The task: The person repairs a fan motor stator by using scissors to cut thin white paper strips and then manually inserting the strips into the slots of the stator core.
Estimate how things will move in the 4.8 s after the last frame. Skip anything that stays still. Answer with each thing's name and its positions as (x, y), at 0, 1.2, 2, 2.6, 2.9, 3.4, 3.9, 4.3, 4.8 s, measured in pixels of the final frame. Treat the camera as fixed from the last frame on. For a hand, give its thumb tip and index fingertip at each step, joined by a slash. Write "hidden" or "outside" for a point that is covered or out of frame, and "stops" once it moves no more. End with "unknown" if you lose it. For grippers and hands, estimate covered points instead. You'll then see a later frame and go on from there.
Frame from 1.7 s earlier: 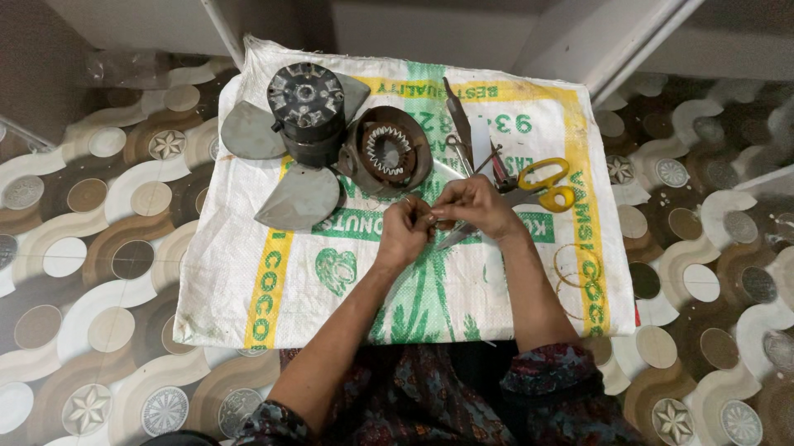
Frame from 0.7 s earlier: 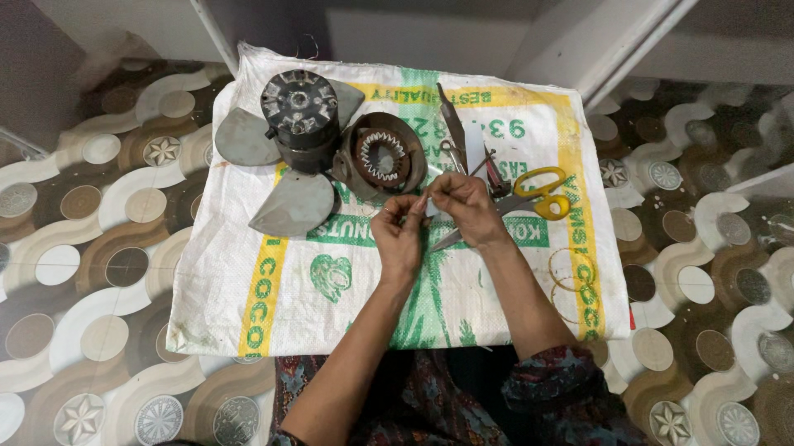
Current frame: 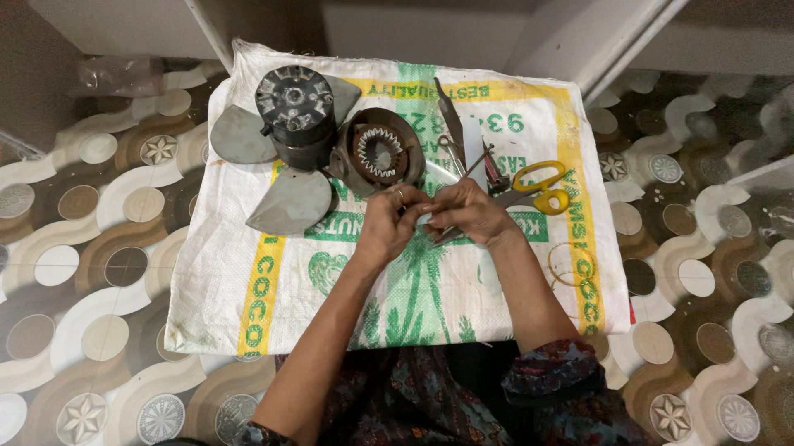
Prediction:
small white paper piece: (426, 216) (429, 201) (422, 208) (404, 216) (410, 219) (413, 218) stops
left hand: (424, 207)/(428, 204) (428, 198)/(423, 197) (416, 216)/(409, 198) (391, 241)/(403, 221) (409, 251)/(410, 225) (411, 253)/(411, 229) (414, 250)/(419, 218) (414, 253)/(419, 226) (414, 253)/(415, 241)
right hand: (435, 219)/(432, 212) (434, 207)/(437, 206) (427, 213)/(429, 212) (444, 249)/(441, 233) (460, 211)/(448, 209) (439, 208)/(440, 205) (445, 208)/(441, 209) (445, 209)/(447, 208) (445, 212)/(440, 208)

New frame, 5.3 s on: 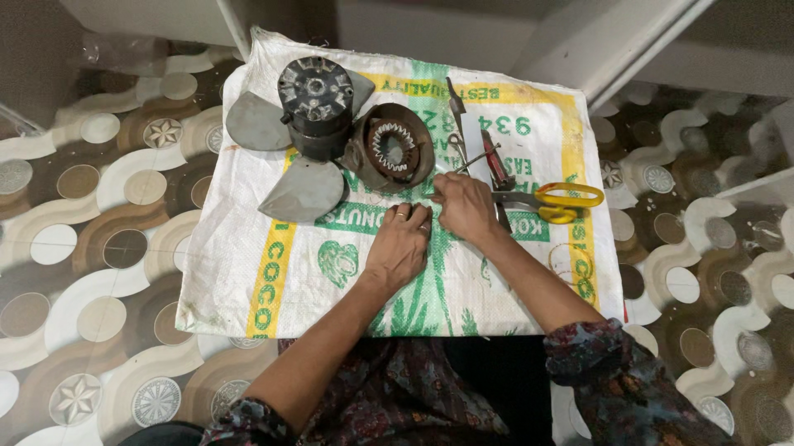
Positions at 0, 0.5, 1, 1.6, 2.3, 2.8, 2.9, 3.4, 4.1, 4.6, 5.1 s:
left hand: (419, 241)/(422, 227) (420, 239)/(418, 211) (411, 230)/(416, 184) (409, 227)/(419, 194) (415, 224)/(408, 174) (410, 223)/(403, 176) (412, 216)/(405, 181) (421, 205)/(421, 207) (423, 209)/(425, 207) stops
right hand: (442, 196)/(442, 195) (444, 197)/(444, 196) (451, 200)/(447, 200) (449, 202)/(447, 202) (428, 209)/(428, 197) (424, 216)/(433, 198) (424, 211)/(432, 198) (430, 213)/(426, 198) (434, 210)/(432, 201) stops

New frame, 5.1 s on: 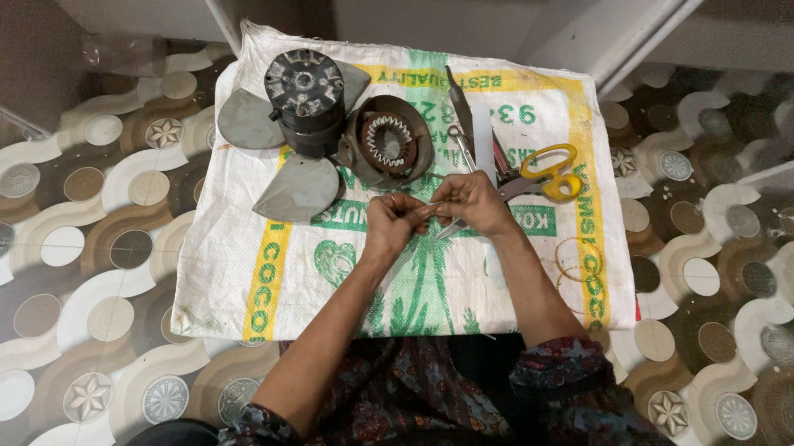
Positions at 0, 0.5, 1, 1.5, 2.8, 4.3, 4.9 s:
yellow-handled scissors: (519, 186) (519, 186) (519, 186) (519, 186) (519, 186) (519, 186) (532, 197)
small white paper piece: (432, 207) (432, 208) (427, 203) (431, 199) (432, 218) (428, 223) (420, 215)
left hand: (430, 208)/(427, 210) (431, 208)/(427, 212) (426, 206)/(421, 210) (431, 205)/(432, 200) (425, 212)/(428, 206) (423, 253)/(419, 219) (412, 243)/(414, 226)
right hand: (434, 209)/(433, 203) (434, 212)/(434, 205) (431, 203)/(432, 203) (432, 190)/(433, 195) (444, 218)/(442, 211) (433, 218)/(439, 204) (459, 213)/(452, 208)

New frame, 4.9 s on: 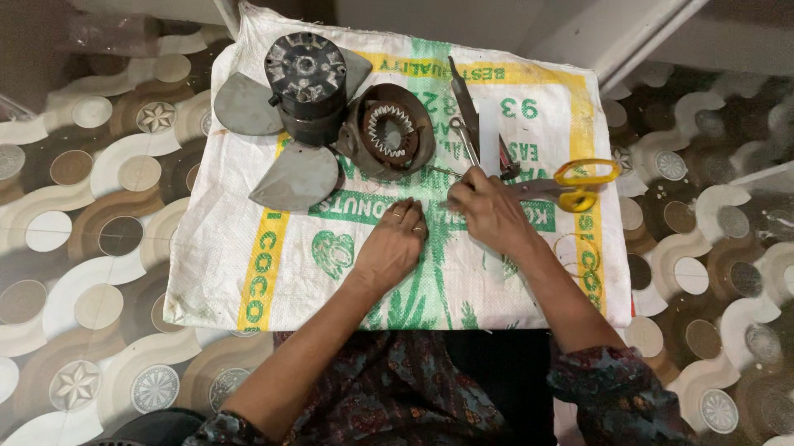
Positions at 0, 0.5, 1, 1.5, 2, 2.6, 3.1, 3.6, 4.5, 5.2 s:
yellow-handled scissors: (538, 190) (536, 190) (531, 189) (534, 191) (532, 193) (533, 196) (534, 200) (536, 202) (530, 204) (519, 196)
left hand: (413, 235)/(415, 218) (414, 239)/(425, 206) (418, 238)/(427, 209) (419, 237)/(429, 206) (421, 236)/(426, 210) (423, 238)/(423, 223) (425, 238)/(423, 230) (425, 238)/(422, 215) (415, 220)/(411, 163) (410, 223)/(411, 170)
right hand: (461, 205)/(454, 200) (448, 198)/(445, 194) (445, 201)/(443, 198) (443, 199)/(445, 197) (443, 200)/(442, 198) (449, 200)/(444, 202) (440, 197)/(446, 202) (444, 200)/(443, 202) (445, 205)/(443, 209) (423, 229)/(425, 207)

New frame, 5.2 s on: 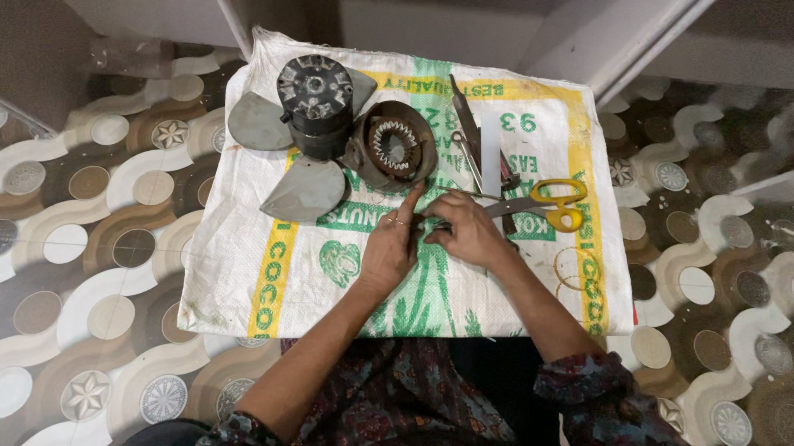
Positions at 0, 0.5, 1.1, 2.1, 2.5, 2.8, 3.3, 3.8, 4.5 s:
small white paper piece: (419, 221) (411, 220) (420, 152) (425, 152) (427, 156) (427, 158) (425, 162) (422, 158) (427, 154)
left hand: (413, 232)/(414, 181) (411, 230)/(395, 179) (416, 159)/(408, 130) (418, 151)/(420, 148) (410, 153)/(419, 149) (412, 153)/(418, 149) (411, 156)/(418, 152) (425, 161)/(421, 158) (419, 140)/(421, 144)
right hand: (426, 238)/(428, 217) (422, 222)/(420, 211) (430, 155)/(429, 149) (432, 155)/(436, 151) (431, 159)/(433, 155) (422, 171)/(424, 152) (420, 172)/(426, 163) (424, 166)/(425, 166) (426, 165)/(429, 155)

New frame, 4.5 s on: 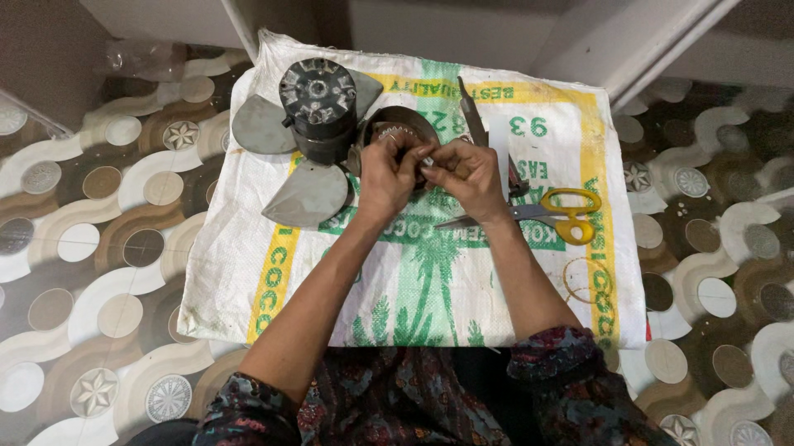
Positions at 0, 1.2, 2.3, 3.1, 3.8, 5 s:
motor stator in round brown housing: (398, 146) (411, 166) (410, 171) stops
small white paper piece: (427, 162) (429, 182) hidden hidden (420, 192) hidden
left hand: (419, 149)/(422, 152) (431, 136)/(425, 122) (449, 139)/(430, 133) stops
right hand: (426, 174)/(430, 164) (431, 186)/(434, 185) (429, 192)/(429, 189) (426, 194)/(420, 189) (429, 194)/(432, 194) (426, 198)/(431, 191)

